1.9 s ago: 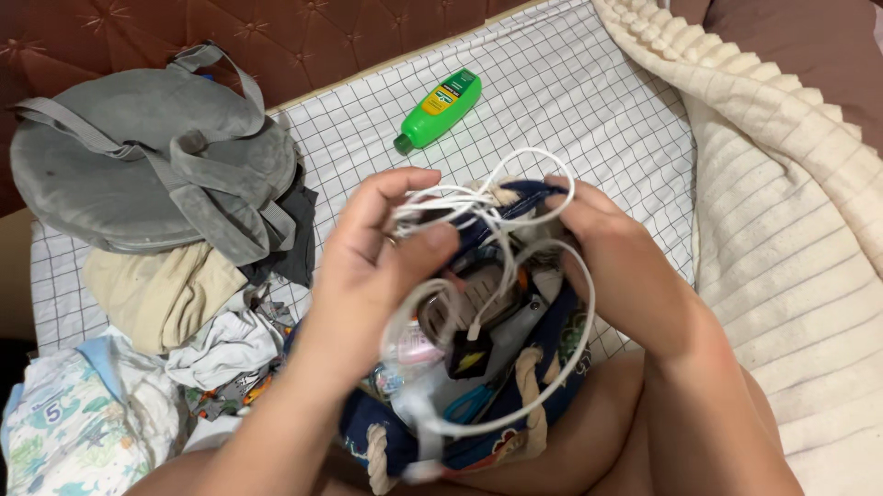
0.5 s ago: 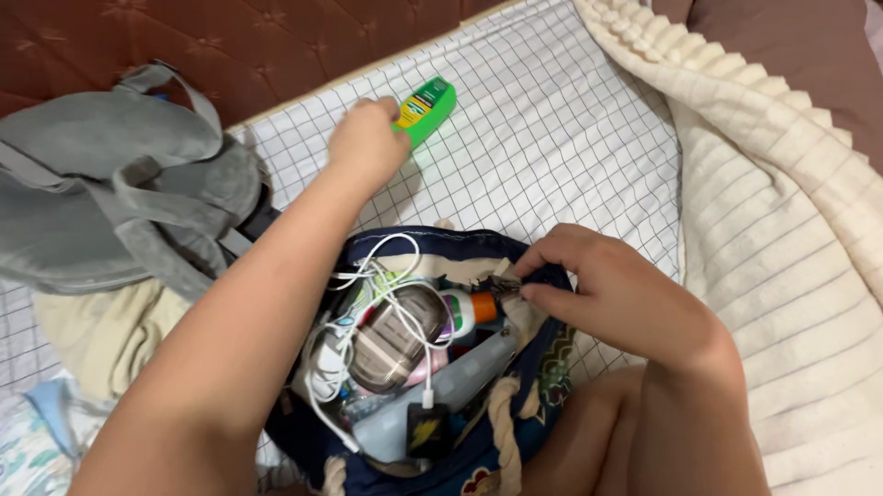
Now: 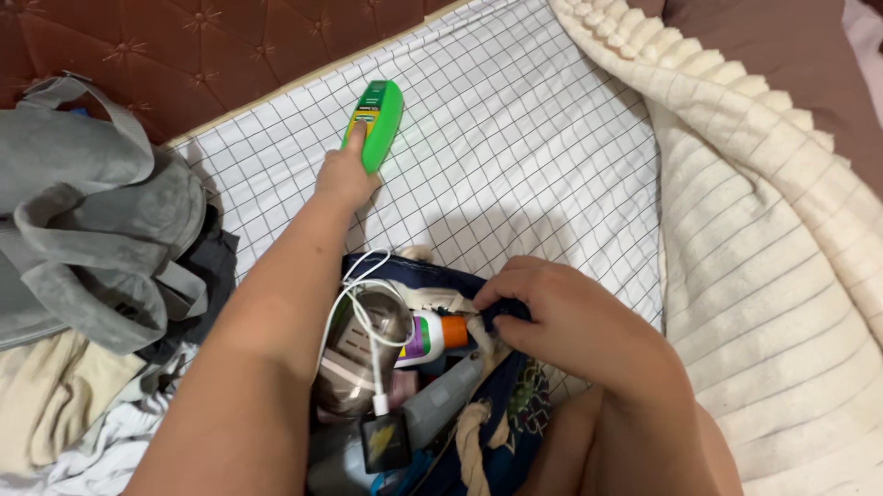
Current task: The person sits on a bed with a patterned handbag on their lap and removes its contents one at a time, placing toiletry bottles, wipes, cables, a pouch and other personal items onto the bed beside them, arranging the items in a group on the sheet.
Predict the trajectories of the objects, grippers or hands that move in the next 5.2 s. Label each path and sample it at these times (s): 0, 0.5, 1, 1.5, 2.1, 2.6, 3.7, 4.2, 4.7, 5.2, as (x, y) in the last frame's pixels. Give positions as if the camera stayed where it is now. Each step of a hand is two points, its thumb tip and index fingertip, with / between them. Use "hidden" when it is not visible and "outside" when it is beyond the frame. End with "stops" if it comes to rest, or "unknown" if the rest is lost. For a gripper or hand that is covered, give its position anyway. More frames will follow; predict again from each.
navy owl handbag: (428, 386) (385, 376) (400, 349) (380, 328) (387, 339) (415, 330) (382, 355) (345, 341) (384, 363) (384, 363)
green bottle: (373, 128) (311, 312) (399, 354) (399, 354) (399, 354) (399, 354) (474, 317) (601, 234) (581, 295) (581, 295)
tangled white cables with black chargers: (373, 344) (373, 344) (373, 344) (373, 344) (373, 344) (342, 332) (291, 401) (291, 401) (291, 401) (329, 338)
left hand: (381, 176)/(363, 118) (265, 372)/(323, 257) (243, 293)/(215, 275) (135, 321)/(112, 316) (116, 333)/(114, 354) (339, 343)/(334, 339) (341, 344)/(323, 374) (408, 380)/(398, 376) (390, 360)/(379, 346) (346, 319)/(351, 295)
right hand: (511, 328)/(482, 306) (490, 278)/(458, 217) (526, 248)/(498, 167) (582, 199)/(565, 159) (614, 187)/(603, 149) (601, 196)/(613, 186) (481, 324)/(490, 246) (602, 192)/(628, 168) (565, 176)/(574, 154) (390, 311)/(384, 264)

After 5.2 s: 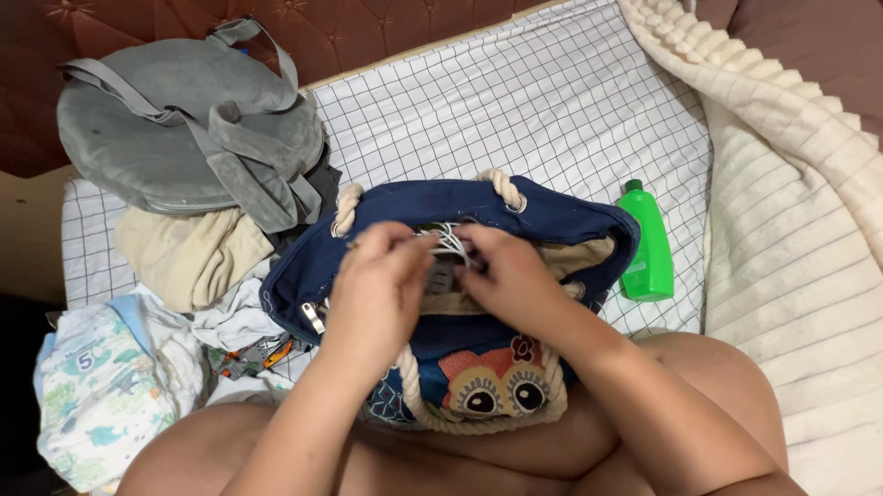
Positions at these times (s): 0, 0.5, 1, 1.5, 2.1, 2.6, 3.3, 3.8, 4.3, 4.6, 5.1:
navy owl handbag: (455, 303) (455, 303) (447, 300) (442, 302) (424, 303) (439, 304) stops
tangled white cables with black chargers: (444, 245) (466, 225) (477, 229) (477, 229) (477, 229) (477, 229) (405, 266) (402, 276) (394, 281) (392, 283) (359, 295)
smoky container with red contents: (441, 278) (451, 278) (443, 300) (635, 155) (597, 245) (606, 245) stops
orange-capped lotion tube: (479, 248) (479, 248) (479, 248) (479, 248) (479, 248) (473, 253) (456, 257) (647, 132) (584, 178) (600, 186) (600, 186)
white bottle with lime label: hidden hidden hidden hidden hidden hidden hidden (413, 253) (413, 253) (413, 253) (437, 226)
left hand: (423, 264)/(430, 244) (451, 311)/(422, 275) (457, 323)/(427, 268) (446, 310)/(432, 268) (460, 350)/(442, 364) (448, 290)/(449, 279) (452, 289)/(436, 295) (445, 295)/(434, 298) (444, 297)/(435, 293) (455, 310)/(438, 322) (432, 268)/(421, 249)
right hand: (453, 272)/(452, 230) (498, 237)/(496, 208) (462, 315)/(410, 256) (626, 195)/(651, 106) (583, 200)/(603, 166) (498, 252)/(489, 237) (463, 280)/(468, 250) (686, 133)/(697, 131) (603, 188)/(609, 183) (523, 228)/(520, 216) (462, 250)/(462, 192)

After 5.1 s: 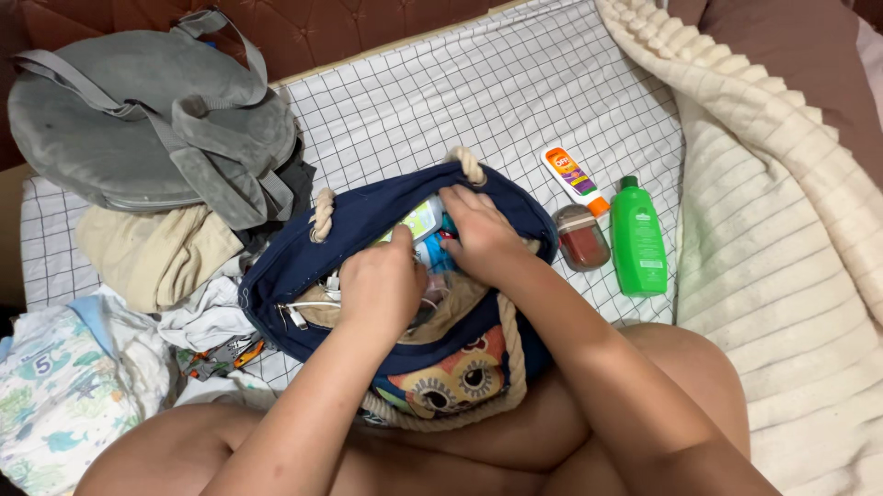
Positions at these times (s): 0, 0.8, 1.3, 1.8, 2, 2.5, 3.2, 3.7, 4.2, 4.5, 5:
tangled white cables with black chargers: (338, 292) (366, 274) (349, 270) (409, 293) (405, 292) (406, 251) (433, 200) (413, 219) (492, 213) (658, 138) (842, 173)
white bottle with lime label: (418, 222) (481, 212) (568, 129) (526, 176) stops
left hand: (414, 264)/(401, 245) (420, 290)/(402, 282) (407, 279)/(388, 275) (381, 264)/(391, 248) (386, 303)/(401, 256) (385, 240)/(384, 227) (342, 211)/(354, 212) (348, 206)/(370, 221) (448, 279)/(435, 200) (488, 321)/(486, 253) (469, 290)/(462, 250)
right hand: (443, 245)/(443, 187) (549, 200)/(556, 170) (620, 147)/(647, 145) (554, 187)/(558, 173) (455, 274)/(444, 248) (461, 314)/(441, 236) (550, 173)/(507, 158) (477, 207)/(446, 207) (522, 182)/(485, 196) (700, 119)/(643, 148) outside/(877, 178)

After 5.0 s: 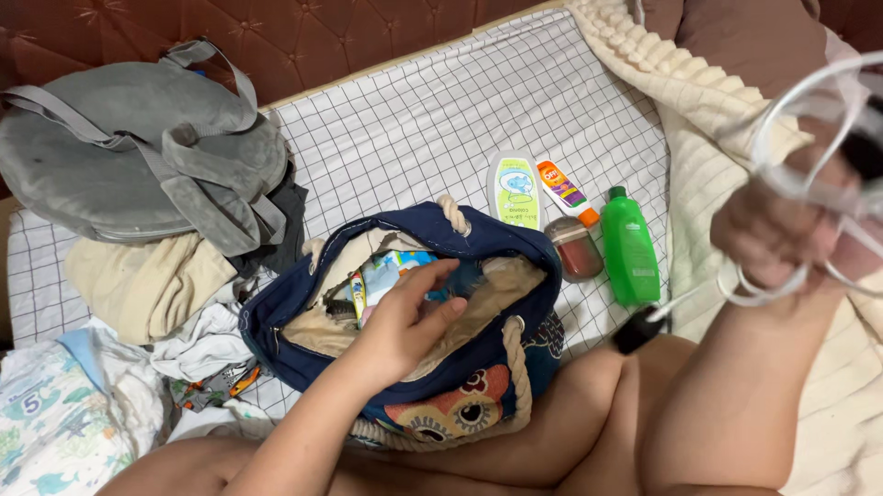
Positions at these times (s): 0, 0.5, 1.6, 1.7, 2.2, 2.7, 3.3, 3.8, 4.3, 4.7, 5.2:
navy owl handbag: (403, 324) (403, 324) (403, 324) (403, 324) (403, 324) (403, 324) (401, 329) (423, 322) (405, 327) stops
tangled white cables with black chargers: (814, 179) (622, 156) (569, 173) stops
small pink bottle: hidden hidden (422, 321) (422, 321) (431, 252) (562, 186) (543, 210) stops
white charger with coiled cable: hidden hidden hidden hidden hidden hidden hidden (362, 245) (405, 246) (411, 283) (655, 184)
left hand: (462, 305)/(454, 266) (463, 315)/(455, 278) (413, 347)/(420, 298) (410, 347)/(410, 301) (422, 290)/(432, 258) (387, 277)/(390, 271) (332, 270)/(330, 241) (362, 263)/(351, 262) (400, 283)/(406, 270) (418, 304)/(405, 249) (431, 317)/(427, 330)
right hand: outside/(848, 182) (648, 132)/(622, 138) (457, 318)/(442, 287) (466, 332)/(441, 281) (424, 303)/(425, 240) (558, 207)/(577, 182) (443, 298)/(440, 289) (470, 273)/(477, 243) (425, 350)/(403, 244) (434, 262)/(402, 243) (667, 142)/(647, 147)

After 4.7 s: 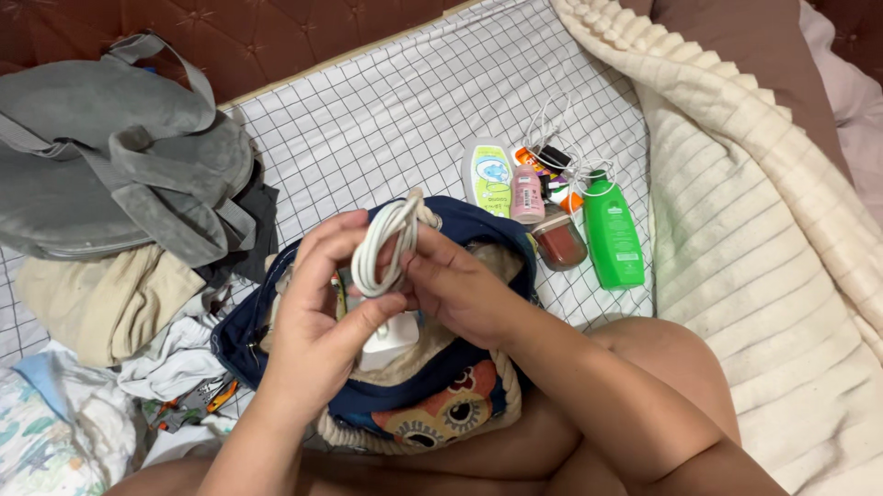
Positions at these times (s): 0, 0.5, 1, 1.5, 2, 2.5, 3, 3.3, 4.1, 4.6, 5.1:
navy owl handbag: (379, 324) (379, 324) (379, 324) (379, 324) (379, 324) (379, 324) (391, 332) (407, 330) (397, 332) stops
white charger with coiled cable: (389, 282) (636, 164) (531, 175) (546, 204) stops
small blue-capped tube: hidden (334, 295) (334, 295) (353, 279) (374, 260) (525, 193) (546, 284) stops
small clear bottle: hidden hidden hidden hidden hidden (376, 329) (392, 345) (368, 296) (535, 185) (523, 229) (523, 229)
blue baby wipes pack: (372, 295) (372, 295) (372, 295) (372, 295) (372, 295) (372, 295) (372, 295) (372, 295) (372, 295) (378, 291) (388, 283)
left hand: (399, 303)/(381, 247) (416, 313)/(413, 326) (322, 257)/(328, 256) (356, 294)/(339, 269) (378, 283)/(368, 246) (369, 276)/(374, 272) (387, 367)/(391, 327) (366, 282)/(368, 273) (418, 311)/(421, 290) (409, 347)/(399, 282) (386, 289)/(347, 251)
right hand: (413, 257)/(379, 239) (645, 120)/(626, 127) (534, 168)/(552, 160) (411, 357)/(404, 358) (401, 310)/(387, 250) (530, 204)/(545, 175) (413, 412)/(420, 394) (415, 375)/(440, 360) (544, 192)/(553, 157) (422, 311)/(419, 289) (422, 328)/(407, 250)

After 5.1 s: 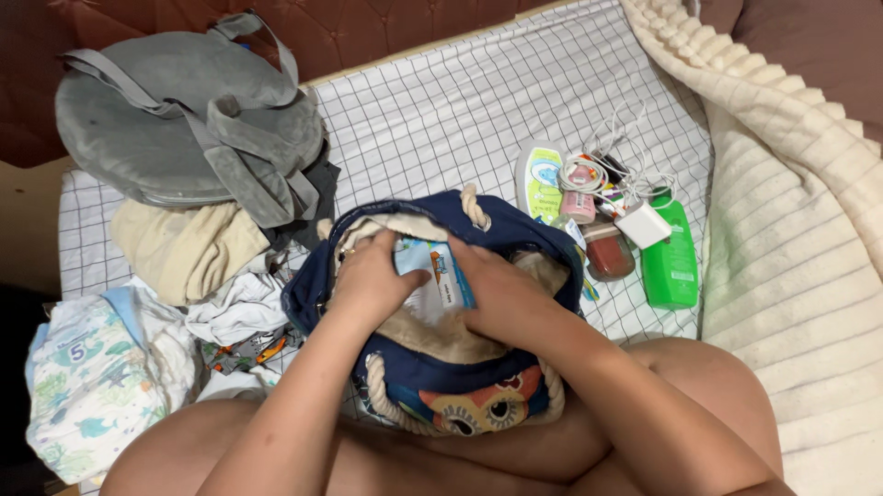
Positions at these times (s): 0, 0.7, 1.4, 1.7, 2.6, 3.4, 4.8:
pale blue spouted pouch: (428, 292) (629, 136) (599, 194) stops
smoky lidded container: hidden hidden hidden hidden hidden (401, 285) (549, 217)
blue baby wipes pack: (436, 269) (446, 287) (425, 266) (448, 281) (434, 298) (447, 291) (454, 281)
left hand: (428, 276)/(396, 235) (430, 263)/(432, 247) (465, 317)/(467, 265) (433, 293)/(417, 261) (381, 345)/(377, 308) (426, 306)/(397, 246) (476, 322)/(444, 239)
right hand: (458, 318)/(454, 242) (648, 157)/(662, 134) (467, 277)/(466, 258) (479, 289)/(473, 238) (458, 324)/(448, 277) (444, 346)/(427, 240) (557, 216)/(559, 172)

